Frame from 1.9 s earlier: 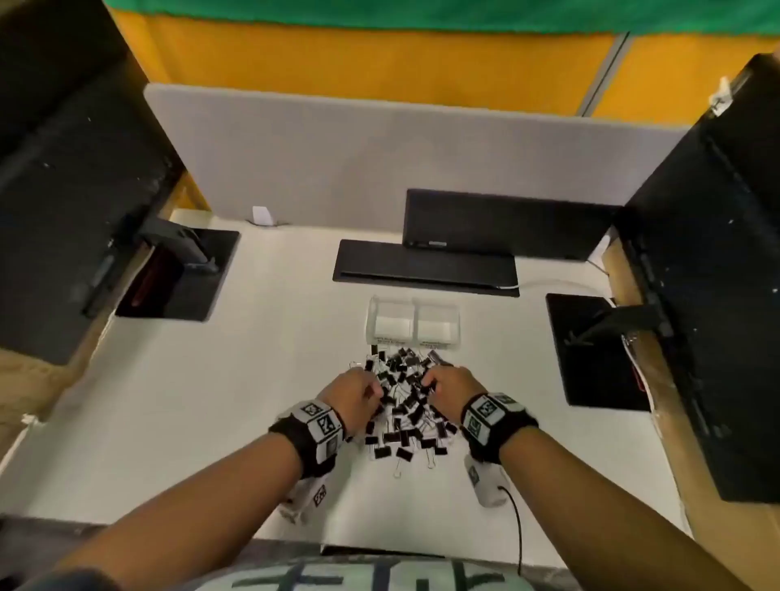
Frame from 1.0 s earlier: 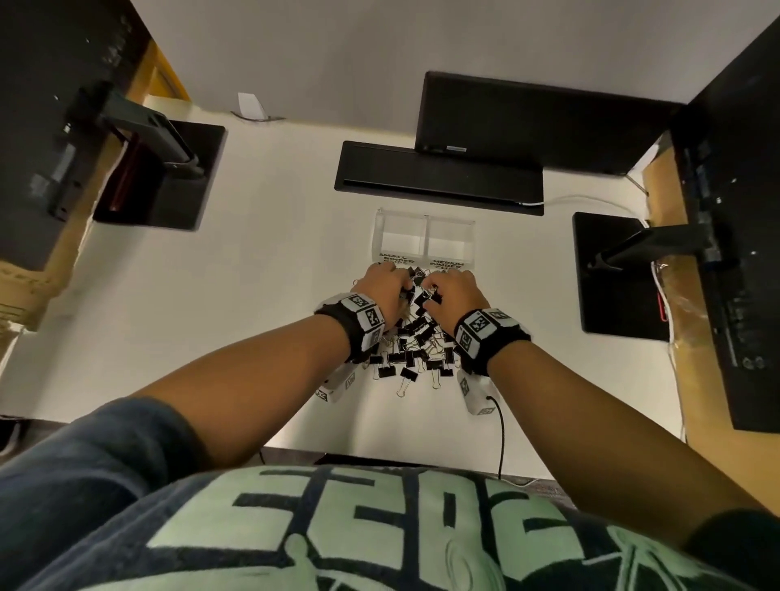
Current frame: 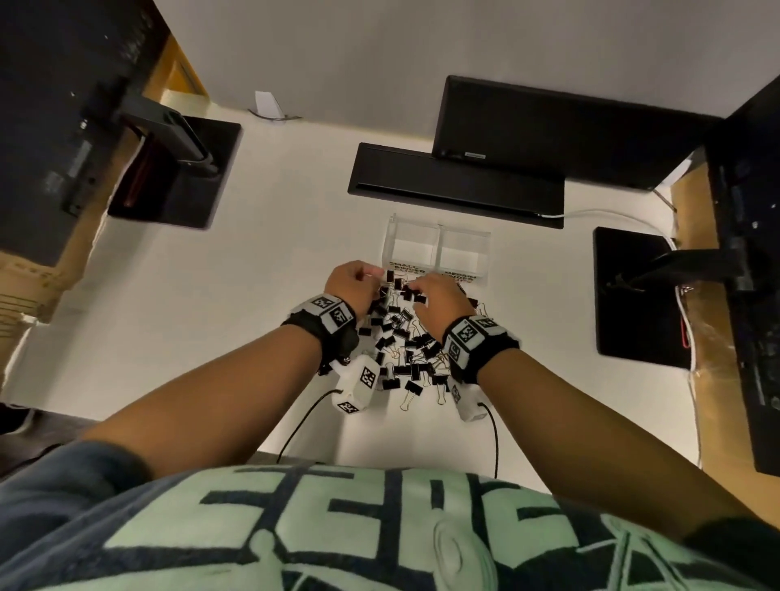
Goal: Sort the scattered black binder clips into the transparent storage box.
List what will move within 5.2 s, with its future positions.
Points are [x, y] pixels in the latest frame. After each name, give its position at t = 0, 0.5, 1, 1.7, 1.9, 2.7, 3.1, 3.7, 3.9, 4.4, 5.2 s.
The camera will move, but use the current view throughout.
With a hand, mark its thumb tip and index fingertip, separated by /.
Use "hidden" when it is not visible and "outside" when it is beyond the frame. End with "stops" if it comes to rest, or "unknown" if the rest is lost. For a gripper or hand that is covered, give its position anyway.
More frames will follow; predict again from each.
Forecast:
small black binder clip: [418, 297] [415, 296] [423, 235] [416, 255] [416, 255] [416, 255] hidden hidden hidden hidden hidden
small black binder clip: hidden hidden hidden hidden hidden [357, 282] [395, 243] stops
small black binder clip: hidden hidden hidden hidden hidden [398, 302] [428, 242] hidden hidden hidden hidden
left hand: [372, 276]/[384, 273] [389, 244]/[400, 240] [377, 244]/[390, 239] [380, 314]/[383, 303] [387, 309]/[385, 302] [368, 285]/[366, 277] [396, 243]/[396, 237] [375, 287]/[383, 288] [377, 303]/[391, 273] [384, 295]/[379, 285] [386, 291]/[389, 290]
right hand: [420, 300]/[411, 283] [413, 298]/[415, 290] [427, 237]/[427, 224] [410, 301]/[406, 292] [413, 302]/[405, 292] [391, 304]/[391, 298] [418, 242]/[416, 239] [428, 296]/[425, 308] [421, 301]/[426, 295] [407, 308]/[413, 303] [414, 305]/[409, 291]

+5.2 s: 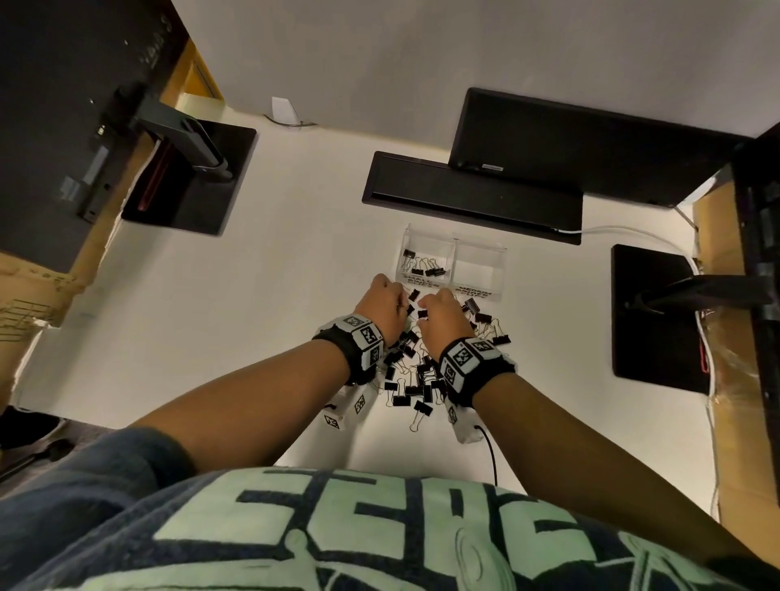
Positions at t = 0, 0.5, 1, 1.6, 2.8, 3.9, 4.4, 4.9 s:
small black binder clip: [423, 313] [431, 299] [425, 259] hidden hidden hidden hidden hidden
small black binder clip: hidden hidden [409, 291] [422, 263] hidden hidden hidden hidden
small black binder clip: hidden hidden hidden hidden [412, 312] [438, 249] hidden hidden
left hand: [400, 305]/[402, 303] [403, 314]/[407, 305] [413, 293]/[417, 291] [428, 265]/[432, 255] [397, 339]/[394, 328] [411, 266]/[415, 252] [363, 352]/[367, 351] [359, 326]/[372, 322]
right hand: [427, 320]/[422, 304] [428, 298]/[429, 293] [453, 250]/[443, 237] [427, 341]/[418, 335] [416, 315]/[411, 309] [444, 250]/[435, 242] [403, 354]/[400, 353] [394, 343]/[383, 331]

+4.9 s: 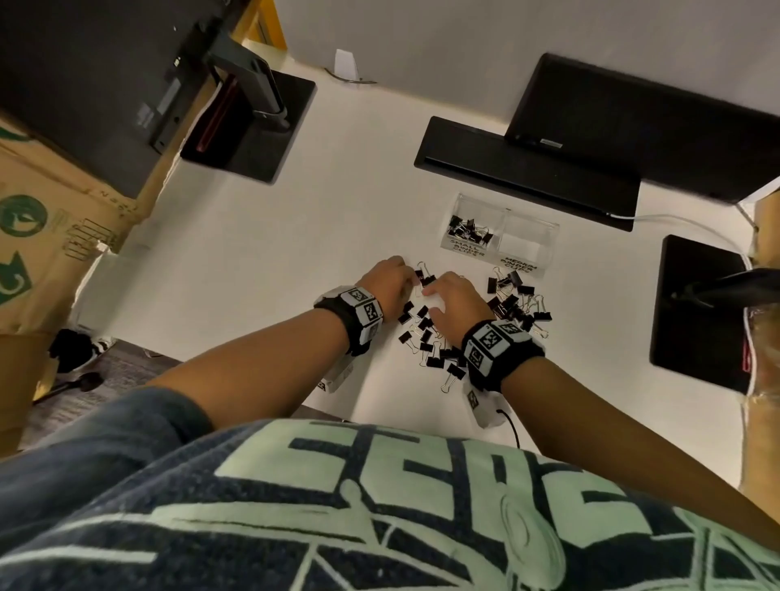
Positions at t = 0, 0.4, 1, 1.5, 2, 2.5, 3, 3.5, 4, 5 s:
small black binder clip: hidden hidden [435, 304] [504, 219] hidden hidden hidden hidden hidden hidden
small black binder clip: hidden [407, 306] [408, 310] [416, 246] [467, 229] hidden hidden hidden hidden hidden
small black binder clip: hidden hidden hidden hidden hidden [442, 306] [435, 320] [451, 302] [491, 216] hidden
small black binder clip: hidden hidden hidden hidden hidden [410, 310] [402, 328] hidden hidden [476, 239]
left hand: [402, 285]/[414, 284] [398, 307]/[413, 297] [403, 301]/[404, 300] [420, 253]/[428, 251] [459, 232]/[471, 221] [405, 314]/[420, 304] [404, 332]/[410, 320] [402, 334]/[406, 327] [404, 316]/[410, 316] [475, 253]/[483, 243]
right hand: [435, 305]/[424, 293] [435, 307]/[428, 290] [430, 304]/[429, 297] [494, 217]/[483, 213] [472, 270]/[461, 270] [436, 310]/[434, 297] [433, 321]/[431, 313] [445, 303]/[443, 299] [483, 224]/[478, 210] [460, 363]/[459, 357]

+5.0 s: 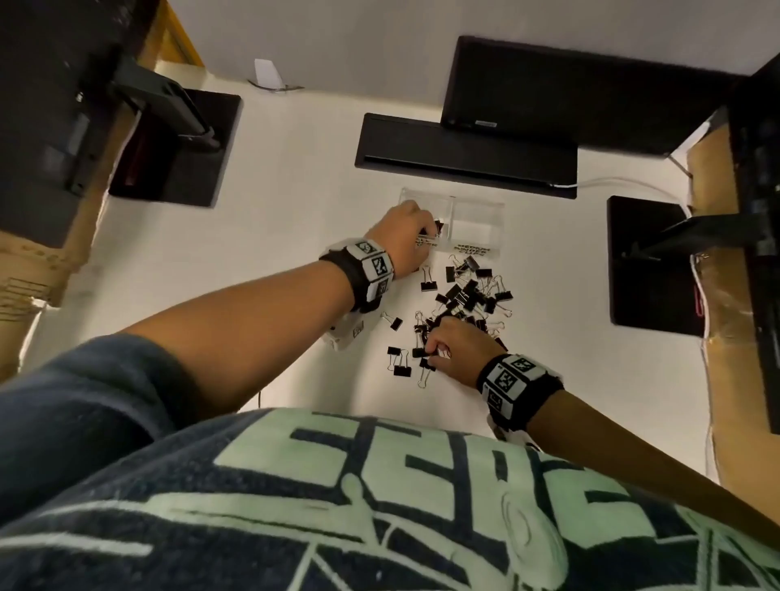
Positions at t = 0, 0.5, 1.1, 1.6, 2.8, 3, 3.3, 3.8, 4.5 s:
small black binder clip: hidden [395, 349] [378, 341] hidden [412, 233] [417, 207] hidden hidden hidden
small black binder clip: hidden hidden hidden hidden hidden [448, 310] [460, 301] [464, 315] hidden
left hand: [425, 246]/[432, 234] [390, 353]/[395, 345] [371, 349]/[388, 336] [375, 328]/[381, 323] [418, 237]/[416, 227] [418, 210]/[419, 198] [430, 248]/[437, 238] [420, 304]/[420, 299] [397, 306]/[410, 306]
right hand: [429, 357]/[428, 351] [436, 343]/[430, 341] [426, 329]/[430, 332] [410, 316]/[398, 304] [443, 286]/[435, 285] [439, 317]/[434, 297] [455, 305]/[452, 287] [449, 317]/[452, 308] [448, 319]/[443, 313]

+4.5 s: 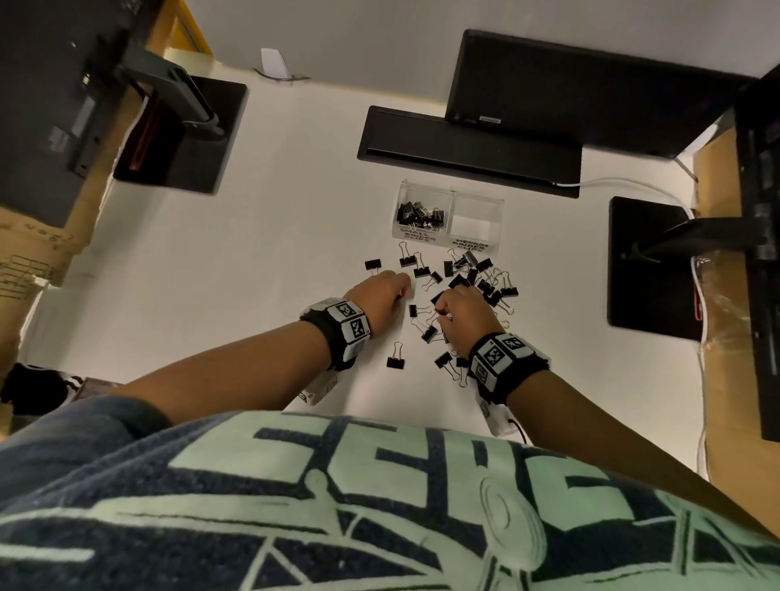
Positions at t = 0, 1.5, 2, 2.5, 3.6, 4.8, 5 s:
small black binder clip: hidden [427, 300] [423, 225] [416, 216] hidden hidden hidden
small black binder clip: hidden hidden [472, 315] [446, 207] hidden hidden hidden
left hand: [392, 298]/[406, 299] [435, 300]/[432, 307] [425, 227]/[431, 222] [407, 218]/[421, 209] [444, 355]/[446, 348] [448, 341]/[455, 331] [445, 351]/[451, 337]
right hand: [443, 313]/[438, 307] [459, 342]/[463, 333] [461, 318]/[469, 313] [446, 210]/[455, 202] [492, 366]/[496, 364] [481, 369]/[473, 359] [526, 338]/[509, 342]

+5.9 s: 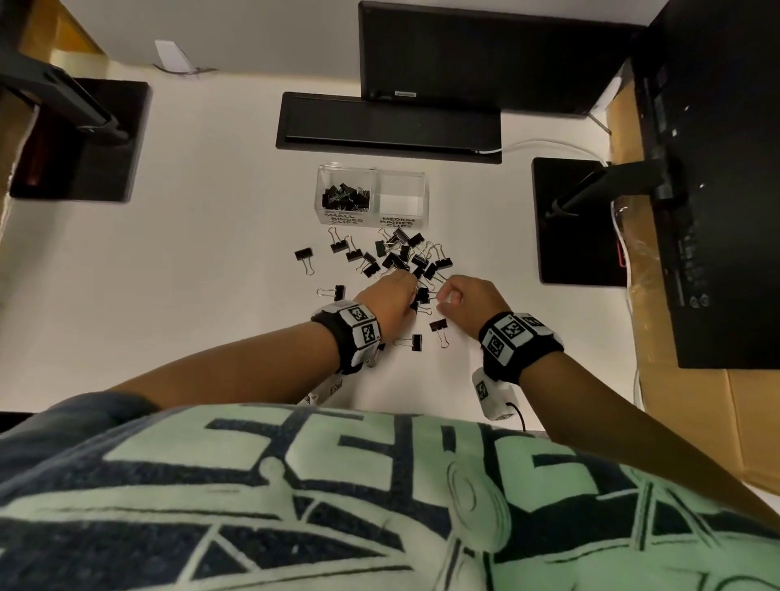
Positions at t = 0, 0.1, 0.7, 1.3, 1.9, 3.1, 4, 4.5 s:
small black binder clip: hidden hidden [461, 268] [364, 185] hidden hidden hidden hidden
left hand: [406, 305]/[408, 302] [405, 307]/[410, 304] [407, 311]/[420, 300] [330, 219]/[322, 219] [342, 191]/[344, 174] [398, 290]/[395, 279] [350, 244]/[346, 250] [359, 260]/[365, 249]
right hand: [442, 305]/[440, 301] [442, 298]/[435, 291] [461, 260]/[445, 255] [368, 187]/[353, 185] [397, 267]/[389, 267] [435, 278]/[441, 294] [440, 264]/[447, 255] [398, 298]/[396, 297]

